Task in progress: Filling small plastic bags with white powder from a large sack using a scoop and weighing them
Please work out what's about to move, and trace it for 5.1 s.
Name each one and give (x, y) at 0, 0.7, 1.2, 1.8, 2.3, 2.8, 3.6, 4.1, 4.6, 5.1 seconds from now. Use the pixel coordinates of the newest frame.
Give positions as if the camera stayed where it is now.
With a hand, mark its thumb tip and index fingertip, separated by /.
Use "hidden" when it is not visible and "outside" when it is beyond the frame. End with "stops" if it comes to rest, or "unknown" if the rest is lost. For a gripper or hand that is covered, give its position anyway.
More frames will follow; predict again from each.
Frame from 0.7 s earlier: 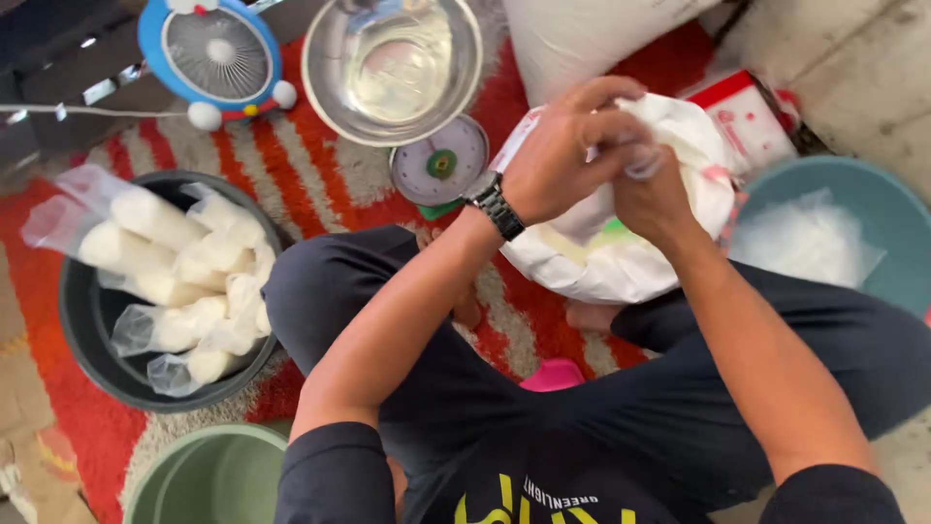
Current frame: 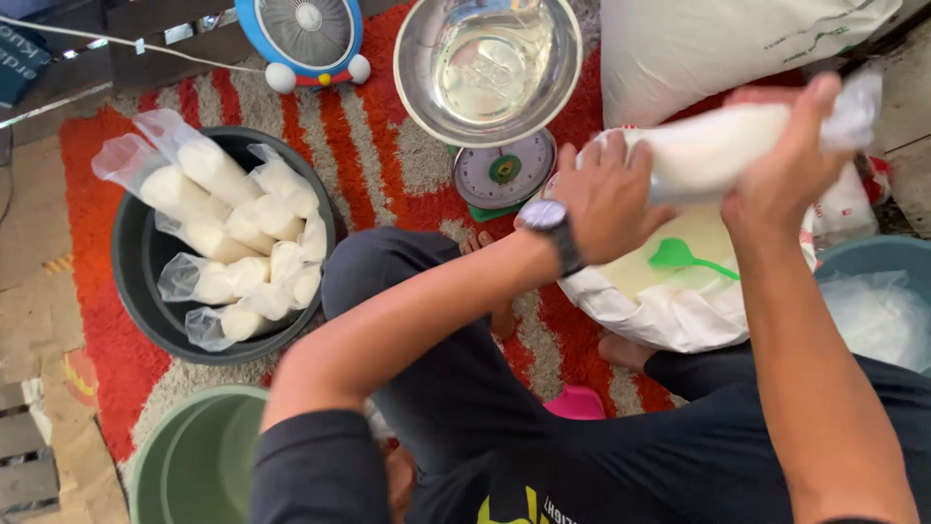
small clear plastic bag of white powder: (723, 150) (513, 81) (506, 85) (508, 73) (507, 68) (690, 113) (673, 319) (669, 327) (670, 330) (687, 303)
left hand: (670, 208)/(635, 169) (601, 350)/(598, 331) (606, 344)/(601, 331) (585, 285)/(574, 291) (586, 293)/(579, 292) (674, 170)/(614, 55) (688, 271)/(654, 255) (668, 277)/(644, 266) (665, 282)/(642, 274) (708, 283)/(671, 245)
right hand: (830, 87)/(785, 89) (576, 22)/(540, 39) (560, 37)/(560, 35) (598, 61)/(598, 62) (601, 27)/(592, 58) (792, 38)/(832, 67) (688, 241)/(678, 245) (684, 246)/(672, 252) (685, 249)/(675, 258) (740, 246)/(721, 236)

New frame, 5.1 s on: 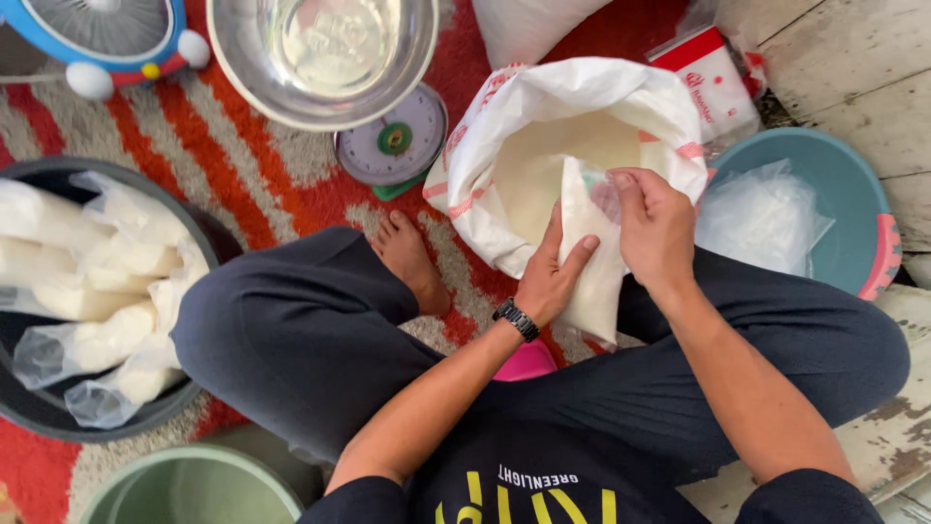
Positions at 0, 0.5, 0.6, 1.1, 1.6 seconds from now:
small clear plastic bag of white powder: (591, 250) (648, 194) (663, 204) (730, 209) (614, 198)
left hand: (603, 228)/(566, 190) (623, 188)/(616, 150) (635, 184)/(635, 166) (739, 185)/(743, 185) (588, 205)/(593, 204)
right hand: (625, 180)/(608, 172) (700, 179)/(676, 162) (715, 177)/(689, 160) (772, 244)/(739, 147) (631, 143)/(600, 133)

